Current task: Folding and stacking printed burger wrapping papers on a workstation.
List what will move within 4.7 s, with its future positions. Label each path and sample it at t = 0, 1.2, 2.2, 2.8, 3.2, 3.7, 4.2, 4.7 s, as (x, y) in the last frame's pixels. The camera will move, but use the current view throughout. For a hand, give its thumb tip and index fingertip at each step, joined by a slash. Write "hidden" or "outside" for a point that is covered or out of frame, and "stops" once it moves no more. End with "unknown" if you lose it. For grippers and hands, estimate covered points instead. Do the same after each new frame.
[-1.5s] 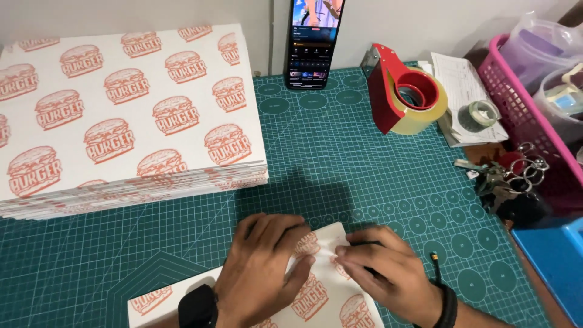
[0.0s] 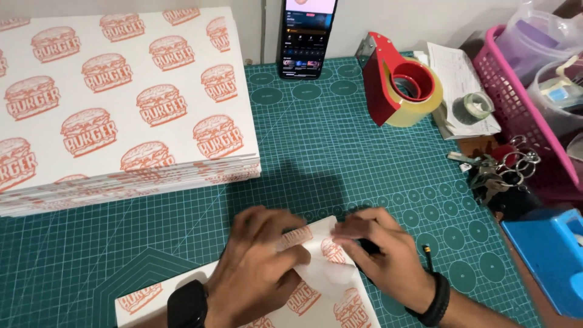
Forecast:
right hand: (339, 245)/(338, 232) (351, 240)/(349, 229) (346, 244)/(341, 232) (352, 240)/(346, 232) (343, 244)/(341, 234) (340, 243)/(339, 231) stops

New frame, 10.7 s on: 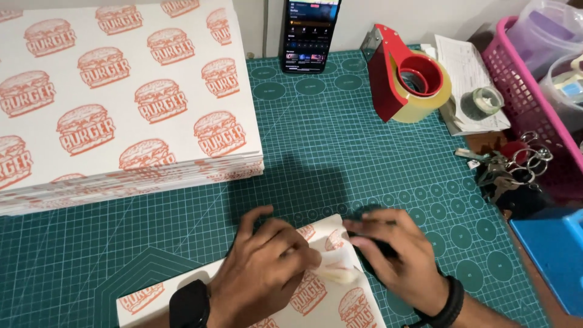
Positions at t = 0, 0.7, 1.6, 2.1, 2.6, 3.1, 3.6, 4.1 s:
right hand: (355, 243)/(354, 225) (347, 243)/(350, 225) (351, 249)/(349, 237) (345, 242)/(343, 226) (343, 242)/(345, 224) (344, 244)/(346, 224) (351, 241)/(346, 218) (346, 245)/(343, 223)

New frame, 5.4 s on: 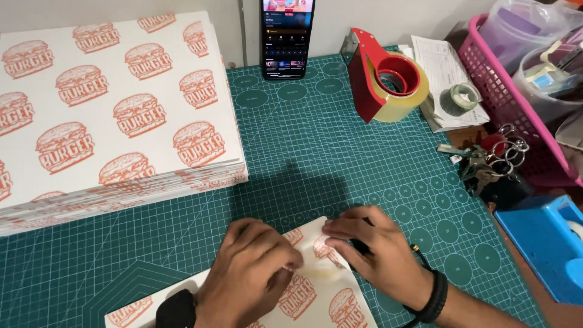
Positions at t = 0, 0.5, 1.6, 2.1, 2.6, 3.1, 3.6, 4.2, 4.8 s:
left hand: (280, 264)/(294, 265) (282, 263)/(300, 251) (287, 264)/(297, 266) (287, 263)/(295, 258) (286, 264)/(296, 254) (284, 262)/(297, 249) (281, 262)/(292, 263) stops
right hand: (331, 246)/(328, 227) (331, 245)/(327, 223) (331, 246)/(329, 230) (330, 244)/(329, 226) (327, 247)/(328, 224) (327, 247)/(331, 221) (340, 253)/(339, 241) (341, 250)/(347, 243) (337, 241)/(339, 227)

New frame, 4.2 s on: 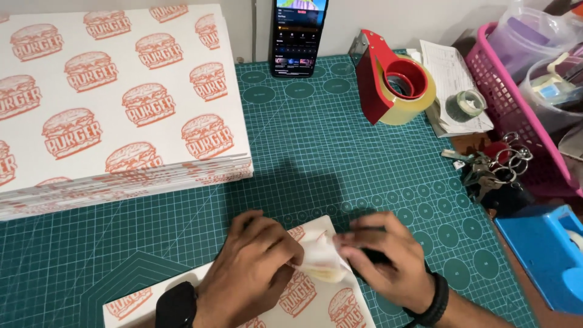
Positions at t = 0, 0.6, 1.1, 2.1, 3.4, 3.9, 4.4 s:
right hand: (345, 250)/(351, 242) (341, 240)/(343, 227) (346, 247)/(348, 238) (338, 244)/(332, 225) (334, 251)/(334, 236) (333, 245)/(332, 228) (331, 247)/(329, 228)

